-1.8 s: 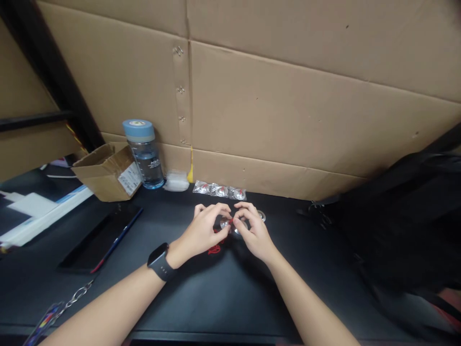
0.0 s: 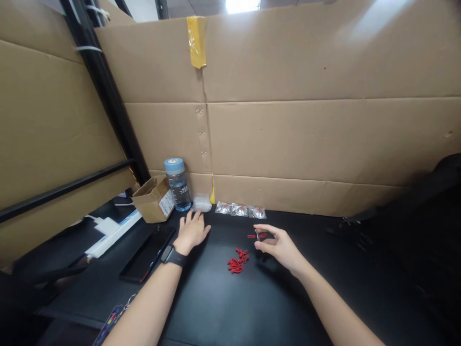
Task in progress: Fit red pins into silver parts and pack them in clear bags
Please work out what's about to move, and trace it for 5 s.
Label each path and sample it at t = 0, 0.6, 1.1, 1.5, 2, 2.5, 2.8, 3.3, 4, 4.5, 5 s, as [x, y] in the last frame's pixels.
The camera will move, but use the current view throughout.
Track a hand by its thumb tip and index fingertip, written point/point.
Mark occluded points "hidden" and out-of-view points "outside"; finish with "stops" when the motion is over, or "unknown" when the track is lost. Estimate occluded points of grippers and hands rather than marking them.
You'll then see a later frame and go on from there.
silver metal disc: [257, 235] [267, 226] [268, 245] [271, 245] [269, 250] [268, 249] [267, 249] [263, 244] [258, 231] [257, 229] [252, 232]
red pin: [253, 236] [263, 227] [271, 240] [273, 242] [271, 248] [270, 246] [269, 245] [265, 242] [260, 229] [257, 228] hidden
small clear bag: [201, 205] [246, 223] [255, 228] [259, 236] [256, 233] [257, 235] [258, 235] [257, 233] [256, 236] [257, 238] [251, 239]
left hand: [209, 225]/[208, 217] [241, 232]/[242, 231] [257, 250]/[260, 248] [255, 254]/[260, 250] [254, 256]/[261, 253] [254, 258]/[262, 253] [254, 263]/[261, 253] [255, 262]/[262, 254] [254, 258]/[262, 255] [244, 238]/[251, 240] [245, 236]/[246, 233]
right hand: [257, 244]/[255, 227] [266, 235]/[265, 219] [266, 253]/[266, 240] [267, 253]/[271, 243] [271, 259]/[268, 240] [268, 258]/[270, 253] [267, 255]/[269, 252] [265, 250]/[263, 249] [263, 235]/[263, 233] [269, 236]/[265, 232] [262, 238]/[260, 240]

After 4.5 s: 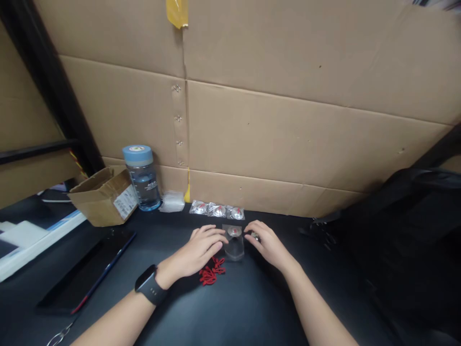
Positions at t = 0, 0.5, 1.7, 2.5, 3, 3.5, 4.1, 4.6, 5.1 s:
silver metal disc: [234, 232] [229, 235] [228, 232] [247, 219] [250, 216] stops
red pin: [235, 232] hidden [231, 232] [249, 219] hidden hidden hidden hidden hidden
small clear bag: [233, 242] [227, 243] [226, 231] [247, 219] [250, 216] stops
silver metal disc: hidden hidden hidden hidden [259, 237] [257, 235] [221, 229] [221, 236] [218, 239]
red pin: hidden hidden hidden hidden hidden [204, 245] [209, 234] [217, 237] [216, 238]
left hand: [220, 244]/[227, 245] [221, 240]/[222, 237] [216, 233]/[219, 219] [218, 233]/[221, 228] [215, 258]/[217, 257] [205, 247]/[203, 246] [210, 232]/[211, 234] [216, 233]/[216, 235] [216, 235]/[217, 237]
right hand: [246, 239]/[243, 235] [238, 242]/[236, 244] [237, 233]/[235, 223] [248, 228]/[246, 224] [254, 238]/[253, 227] [256, 243]/[252, 234] [220, 234]/[223, 221] [219, 247]/[225, 229] [216, 250]/[222, 231]

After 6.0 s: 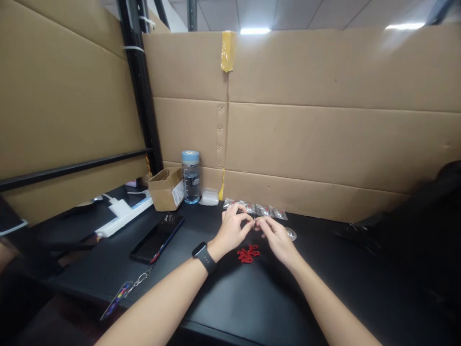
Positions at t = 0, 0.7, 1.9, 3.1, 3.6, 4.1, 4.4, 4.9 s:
silver metal disc: [256, 223] [256, 225] [267, 232] stops
red pin: [254, 224] hidden [265, 231] hidden hidden hidden hidden hidden
silver metal disc: [290, 234] [290, 234] [288, 230] [263, 217] [256, 219] stops
red pin: hidden hidden [254, 250] [252, 220] stops
left hand: [253, 221]/[253, 223] [253, 223]/[256, 219] [252, 247]/[253, 250] [252, 222]/[253, 222] stops
right hand: [258, 221]/[255, 225] [258, 227]/[257, 230] [289, 239]/[284, 231] [264, 228]/[262, 214] [254, 230]/[257, 214] [254, 229]/[258, 215] [255, 226]/[260, 219] [259, 220]/[256, 226]

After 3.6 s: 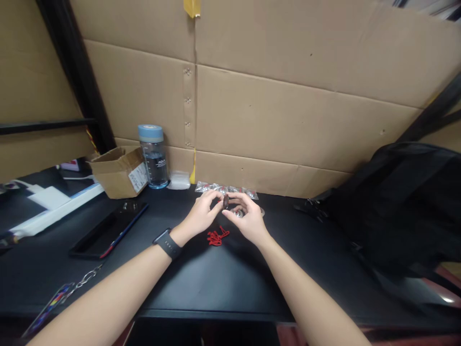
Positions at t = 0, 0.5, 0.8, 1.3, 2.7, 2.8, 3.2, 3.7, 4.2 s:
silver metal disc: [238, 213] [238, 213] [238, 213] [238, 213] [233, 210] [231, 208] [228, 207] [235, 204] [244, 200]
red pin: hidden hidden hidden hidden [235, 205] [235, 205] [237, 205] [239, 204] [246, 201]
silver metal disc: [225, 201] [226, 202] [227, 201] [228, 203] [229, 207] [229, 208] [226, 207] [234, 204] [242, 199]
red pin: [222, 203] [223, 204] [223, 203] [222, 203] [223, 207] [224, 206] [222, 207] [228, 204] [236, 201]
left hand: [224, 201]/[226, 203] [224, 202]/[226, 202] [225, 202]/[226, 203] [225, 203]/[225, 204] [225, 207]/[224, 209] [227, 207]/[226, 209] [225, 207]/[224, 207] [188, 189]/[188, 192] [178, 184]/[182, 183]
right hand: [225, 212]/[228, 196] [224, 211]/[230, 198] [225, 209]/[232, 201] [230, 203]/[227, 209] [232, 205]/[233, 207] [231, 206]/[232, 207] [229, 209]/[226, 200] [232, 212]/[233, 198] [240, 206]/[240, 193]

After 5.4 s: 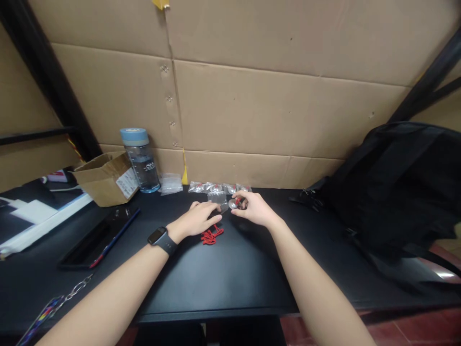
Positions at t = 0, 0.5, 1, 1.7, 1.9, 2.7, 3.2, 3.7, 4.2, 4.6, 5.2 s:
silver metal disc: [234, 203] [237, 214] [235, 212] [226, 201] [223, 201] [221, 198] [223, 207] [220, 202] [220, 203] [220, 204] [205, 195]
silver metal disc: [234, 203] [237, 214] [235, 212] [226, 201] [223, 201] [221, 198] [223, 207] [220, 202] [220, 203] [220, 204] [205, 195]
red pin: [238, 201] [239, 210] [237, 208] [225, 202] [226, 202] [226, 205] [227, 207] [227, 203] [225, 204] [225, 205] [210, 195]
small clear bag: [218, 200] [223, 206] [223, 205] [223, 206] [222, 207] [221, 199] [220, 207] [219, 203] [220, 204] [220, 205] [205, 195]
left hand: [222, 217]/[224, 214] [226, 220]/[230, 215] [226, 227]/[232, 222] [226, 230]/[231, 223] [224, 228]/[228, 226] [214, 205]/[214, 207] [213, 206]/[211, 207] [212, 204]/[213, 191] [216, 207]/[214, 193] [218, 208]/[213, 196] [201, 195]/[197, 196]
right hand: [234, 213]/[233, 202] [235, 223]/[239, 215] [233, 220]/[237, 214] [229, 205]/[233, 201] [229, 203]/[230, 200] [229, 204]/[228, 206] [227, 211]/[221, 206] [227, 207]/[225, 198] [228, 206]/[226, 198] [228, 207]/[226, 198] [237, 202]/[234, 191]

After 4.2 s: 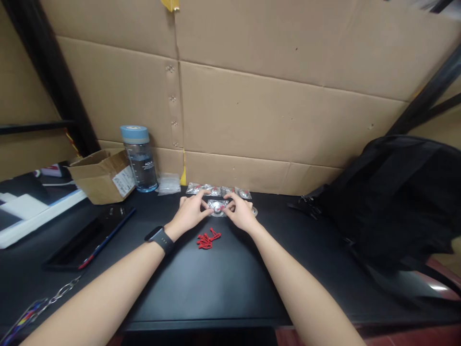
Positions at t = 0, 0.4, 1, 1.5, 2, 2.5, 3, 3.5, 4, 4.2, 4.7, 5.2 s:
silver metal disc: [218, 207] [217, 207] [203, 198] hidden hidden hidden hidden hidden hidden hidden hidden hidden
silver metal disc: [218, 207] [217, 207] [203, 198] hidden hidden hidden hidden hidden hidden hidden hidden hidden
red pin: [223, 208] [222, 208] [207, 198] hidden hidden hidden hidden hidden hidden hidden hidden hidden
small clear bag: [218, 208] [217, 208] [202, 198] [203, 194] [203, 194] hidden hidden hidden hidden hidden hidden hidden
silver metal disc: [254, 211] [254, 211] [252, 210] [250, 209] [241, 213] [236, 206] [231, 208] [229, 207] [223, 199] [217, 200] stops
red pin: hidden hidden hidden hidden [211, 229] [207, 208] [206, 207] [209, 205] [216, 204] stops
left hand: [213, 210]/[212, 196] [215, 211]/[210, 198] [198, 197]/[194, 198] [210, 212]/[211, 210] [211, 229]/[210, 229] [206, 206]/[209, 205] [206, 205]/[209, 199] [209, 206]/[212, 200] [214, 202]/[214, 205] [215, 202]/[215, 204] [213, 202]/[214, 204] [216, 205]/[216, 205]
right hand: [225, 210]/[223, 201] [225, 211]/[224, 201] [235, 206]/[232, 195] [248, 217]/[246, 206] [240, 220]/[238, 209] [235, 214]/[235, 203] [231, 216]/[231, 205] [229, 215]/[229, 205] [222, 207]/[227, 197] [217, 210]/[223, 197] [214, 215]/[220, 201] [217, 206]/[221, 207]

